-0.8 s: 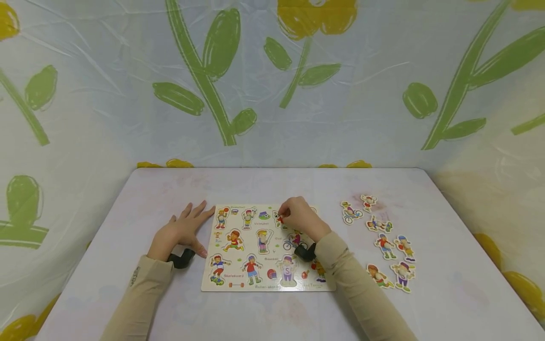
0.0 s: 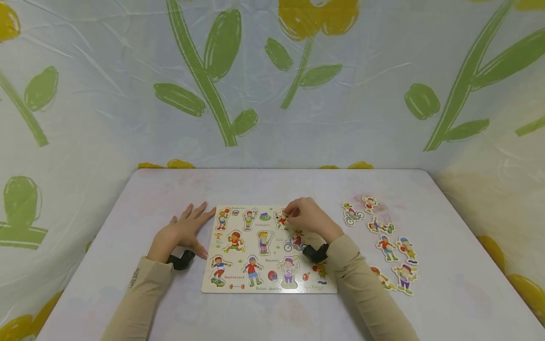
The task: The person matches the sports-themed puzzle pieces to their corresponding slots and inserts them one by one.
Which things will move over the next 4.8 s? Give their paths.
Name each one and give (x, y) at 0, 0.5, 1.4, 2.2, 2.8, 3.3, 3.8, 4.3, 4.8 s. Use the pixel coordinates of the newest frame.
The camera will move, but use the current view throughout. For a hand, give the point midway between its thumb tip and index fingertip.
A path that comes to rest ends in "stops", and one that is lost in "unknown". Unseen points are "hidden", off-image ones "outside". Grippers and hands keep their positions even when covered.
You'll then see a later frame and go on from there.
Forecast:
cyclist puzzle piece: (353, 214) (353, 214) (353, 214) (352, 214) (350, 212) (339, 210) (325, 213) (313, 220) (303, 229)
right hand: (295, 217) (316, 207) (354, 205) (359, 215) (357, 213) (348, 211) (335, 214) (322, 221) (311, 230)

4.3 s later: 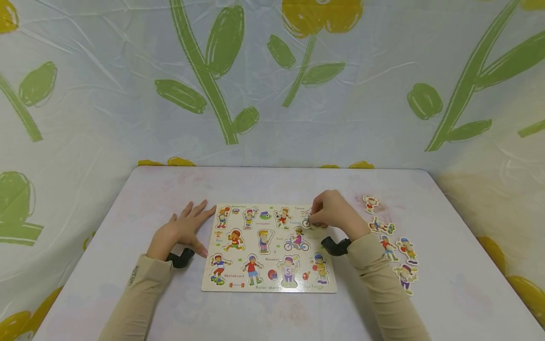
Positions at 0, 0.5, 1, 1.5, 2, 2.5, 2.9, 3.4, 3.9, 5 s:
cyclist puzzle piece: (313, 219) (303, 228) (298, 239) stops
right hand: (322, 220) (312, 229) (306, 237) (304, 240) (303, 241) (303, 241) (309, 238) (327, 230) (354, 224) (391, 226)

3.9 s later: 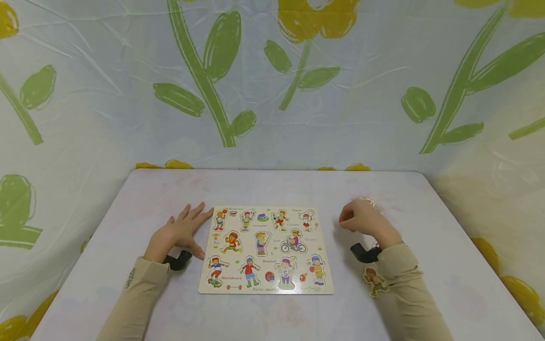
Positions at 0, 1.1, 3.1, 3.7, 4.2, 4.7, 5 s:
skateboarder puzzle piece: hidden (376, 228) (354, 225) (337, 224) (319, 222) (300, 223) (290, 223)
right hand: (350, 225) (387, 227) (365, 227) (348, 226) (330, 223) (311, 223) (301, 224)

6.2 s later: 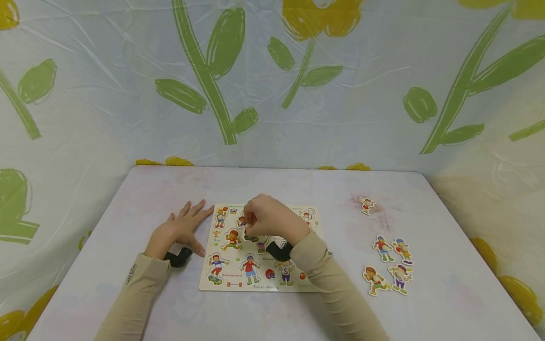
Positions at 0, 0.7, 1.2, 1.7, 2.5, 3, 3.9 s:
skateboarder puzzle piece: (248, 229) (223, 248) (219, 262) (216, 269) stops
right hand: (258, 229) (234, 248) (230, 261) (228, 267) stops

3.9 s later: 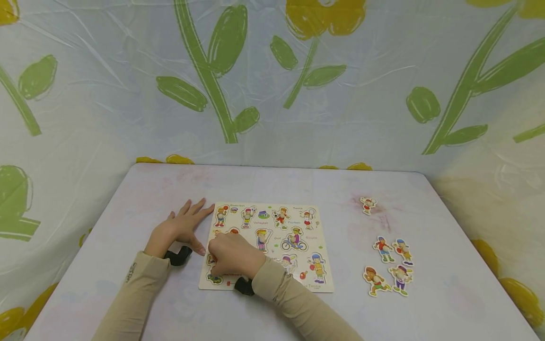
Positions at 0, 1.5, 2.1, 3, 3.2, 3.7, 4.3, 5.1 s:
right hand: (226, 267) (248, 264) (272, 258) (335, 254) (348, 256) (376, 271) (384, 282) (379, 275)

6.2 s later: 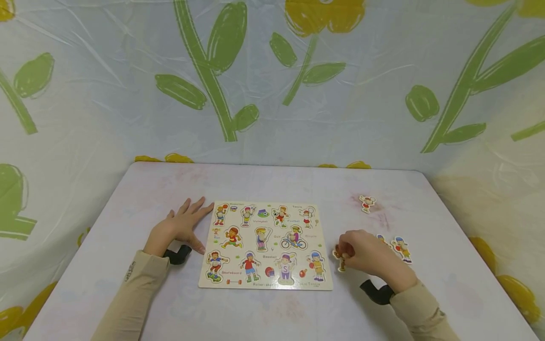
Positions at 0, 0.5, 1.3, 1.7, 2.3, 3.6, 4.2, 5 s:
runner puzzle piece: (343, 257) (329, 248) (305, 237) (296, 232) (286, 232) (247, 232) (233, 239) (232, 240)
right hand: (354, 257) (339, 250) (317, 239) (306, 234) (298, 233) (259, 233) (244, 238) (243, 241)

